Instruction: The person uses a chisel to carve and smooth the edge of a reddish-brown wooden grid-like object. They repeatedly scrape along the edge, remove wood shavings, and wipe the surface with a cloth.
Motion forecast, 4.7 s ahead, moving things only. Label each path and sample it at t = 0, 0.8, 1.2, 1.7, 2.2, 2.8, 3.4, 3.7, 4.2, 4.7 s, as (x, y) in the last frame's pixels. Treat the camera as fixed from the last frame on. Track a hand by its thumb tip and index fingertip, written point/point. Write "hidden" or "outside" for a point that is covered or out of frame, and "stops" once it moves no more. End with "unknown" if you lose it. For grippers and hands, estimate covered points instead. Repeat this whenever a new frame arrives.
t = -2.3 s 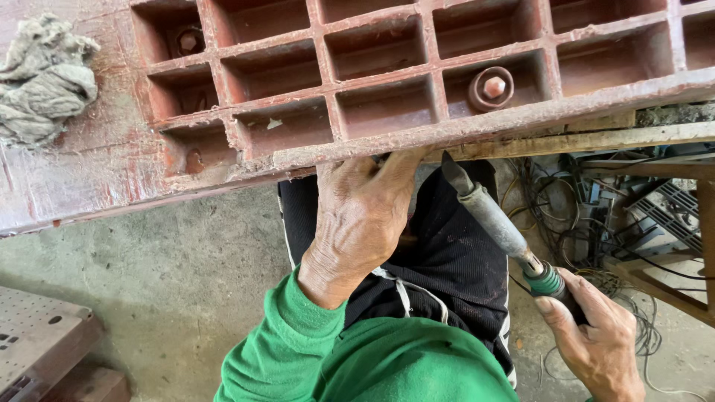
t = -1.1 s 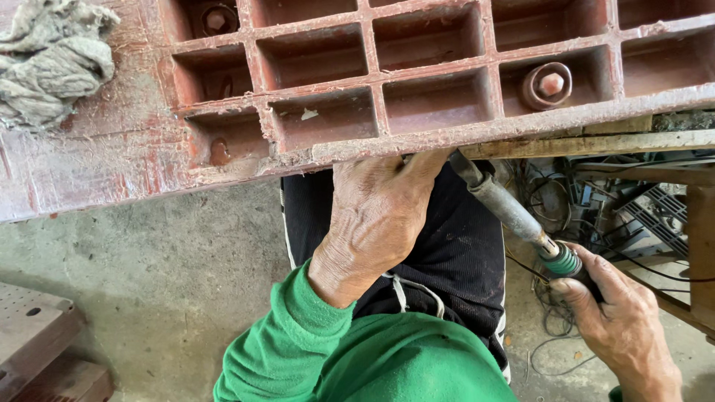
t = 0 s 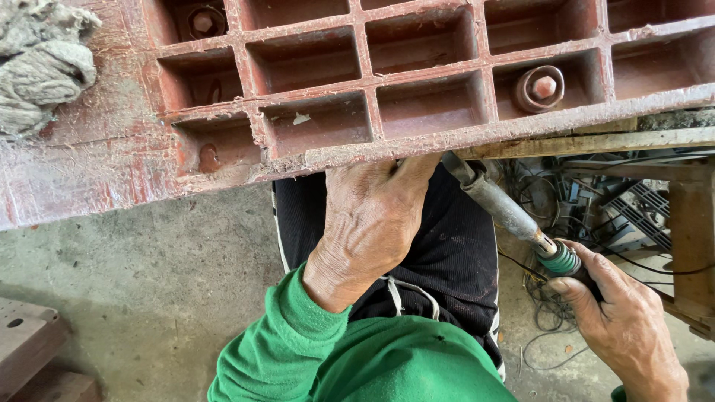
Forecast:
left hand: (419, 175)/(443, 134) (420, 175)/(444, 134) (422, 170)/(444, 132) (435, 163)/(446, 134) (430, 168)/(446, 133) (425, 166)/(449, 132) (425, 168)/(444, 136) (422, 174)/(448, 129) (430, 169)/(461, 123) (427, 170)/(449, 123)

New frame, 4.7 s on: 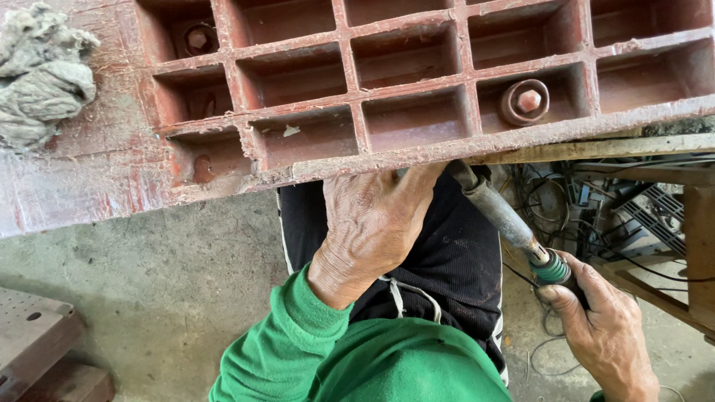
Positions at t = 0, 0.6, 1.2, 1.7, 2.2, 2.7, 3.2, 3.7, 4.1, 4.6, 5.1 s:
left hand: (424, 182)/(445, 137) (427, 180)/(456, 136) (437, 186)/(452, 150) (437, 186)/(452, 150) (428, 186)/(449, 150) (427, 182)/(451, 146) (428, 182)/(449, 146) (426, 181)/(448, 141) (426, 182)/(446, 147) stops
right hand: (543, 287)/(556, 255) (542, 287)/(553, 257) (548, 301)/(564, 274) (546, 294)/(559, 267) (542, 289)/(552, 262) (543, 289)/(554, 258) (542, 288)/(552, 259) (544, 289)/(555, 259) (543, 288)/(552, 259) (543, 287)/(553, 259) (541, 296)/(554, 272)

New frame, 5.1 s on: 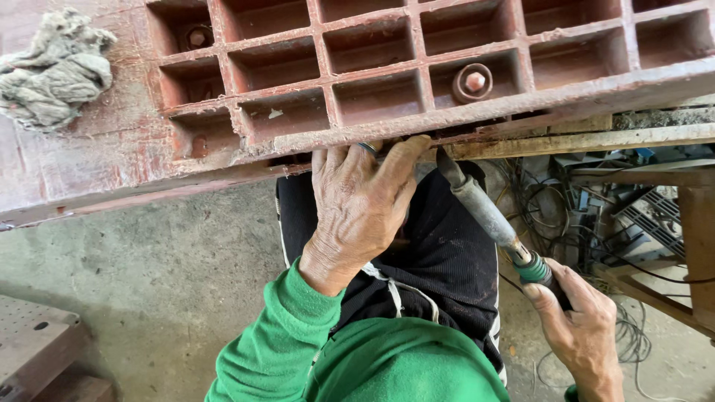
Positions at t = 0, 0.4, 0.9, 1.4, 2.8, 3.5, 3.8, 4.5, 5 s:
green-handled soldering iron with chisel tip: (502, 231) (513, 234) (509, 227) (514, 214) (517, 211) (518, 209) (517, 210) (515, 207) (511, 225)
left hand: (415, 169)/(424, 134) (426, 164)/(434, 130) (426, 165)/(434, 133) (434, 165)/(441, 131) (426, 163)/(432, 131) (422, 165)/(425, 129) (421, 162)/(425, 127) (423, 162)/(429, 126) (424, 161)/(430, 133)
right hand: (528, 284)/(541, 260) (540, 289)/(554, 263) (537, 280)/(551, 254) (542, 258)/(549, 230) (546, 254)/(556, 224) (545, 253)/(556, 221) (544, 254)/(552, 223) (542, 256)/(551, 226) (534, 274)/(547, 251)

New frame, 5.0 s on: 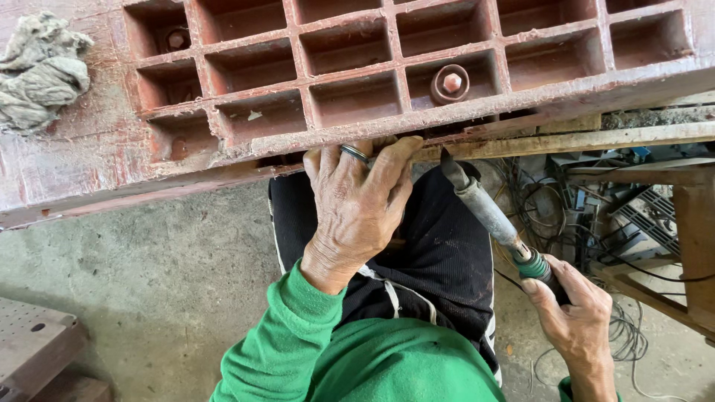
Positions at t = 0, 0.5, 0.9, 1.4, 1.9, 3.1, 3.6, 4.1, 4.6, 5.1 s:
green-handled soldering iron with chisel tip: (503, 229) (502, 225) (507, 218) (513, 215) (512, 217) (504, 220) (503, 219) (505, 213) (497, 223) (501, 225)
left hand: (410, 167)/(414, 139) (411, 167)/(415, 140) (410, 169)/(414, 139) (408, 171)/(411, 136) (407, 168)/(418, 134) (406, 170)/(411, 138) (412, 165)/(419, 135) (428, 156)/(435, 132) stops
right hand: (525, 278)/(539, 255) (527, 274)/(539, 250) (531, 265)/(540, 238) (539, 262)/(549, 232) (537, 264)/(546, 234) (526, 268)/(538, 239) (523, 267)/(533, 235) (528, 257)/(535, 226) (521, 267)/(531, 243) (525, 270)/(536, 246)

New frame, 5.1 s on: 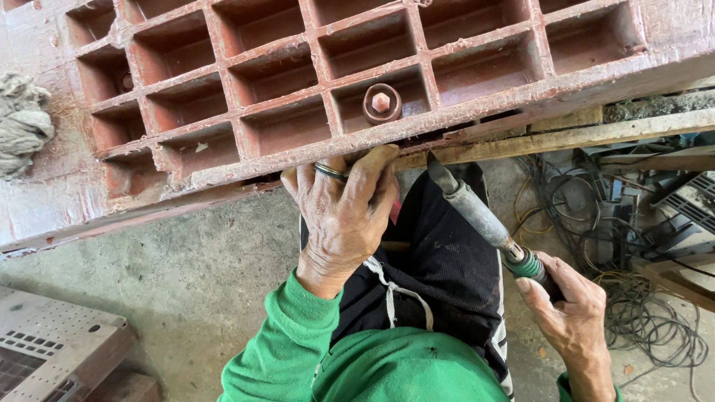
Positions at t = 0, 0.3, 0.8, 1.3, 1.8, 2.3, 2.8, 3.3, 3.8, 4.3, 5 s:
green-handled soldering iron with chisel tip: (494, 231) (492, 229) (495, 227) (496, 226) (499, 224) (502, 224) (507, 224) (508, 240) (397, 256) (373, 255) (325, 263)
left hand: (392, 171)/(390, 146) (391, 171)/(389, 148) (390, 169)/(388, 148) (390, 170)/(389, 145) (388, 172)/(389, 147) (388, 169)/(383, 146) (383, 178)/(377, 156) (355, 264)/(348, 248) (341, 322)/(366, 304) (209, 280)/(205, 276) (318, 377)/(320, 305)
right hand: (520, 278)/(532, 252) (520, 275)/(534, 249) (519, 270)/(535, 245) (520, 268)/(535, 244) (523, 267)/(540, 243) (527, 269)/(543, 244) (535, 271)/(547, 247) (526, 294)/(536, 270) (416, 311)/(424, 281) (385, 310)/(396, 279) (342, 319)/(343, 302)

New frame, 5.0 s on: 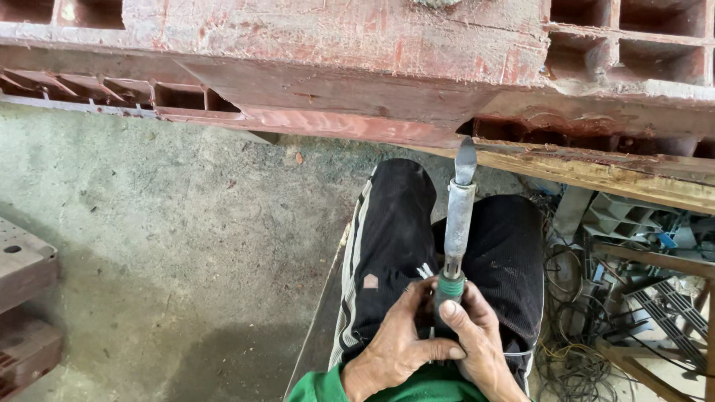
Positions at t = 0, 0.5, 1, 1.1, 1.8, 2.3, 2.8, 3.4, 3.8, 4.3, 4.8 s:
green-handled soldering iron with chisel tip: (456, 242) (435, 246) (421, 248) (422, 248) (408, 247) (404, 246) (399, 251) (397, 255) (399, 253) (395, 245) (405, 258)
left hand: (463, 353)/(444, 282) (427, 323)/(396, 254) (409, 314)/(395, 278) (411, 311)/(398, 280) (391, 303)/(378, 291) (379, 306)/(358, 301) (376, 310)/(354, 299) (380, 322)/(356, 302) (381, 317)/(354, 303) (379, 299)/(354, 294) (393, 312)/(373, 310)
right hand: (446, 305)/(439, 288) (408, 305)/(400, 286) (535, 191)/(547, 181) (527, 169)/(532, 151) (514, 156)/(516, 136) (513, 155)/(516, 137) (513, 160)/(512, 142) (512, 158)/(514, 149) (511, 160)/(521, 149) (515, 156)/(519, 146) (512, 159)/(518, 140)

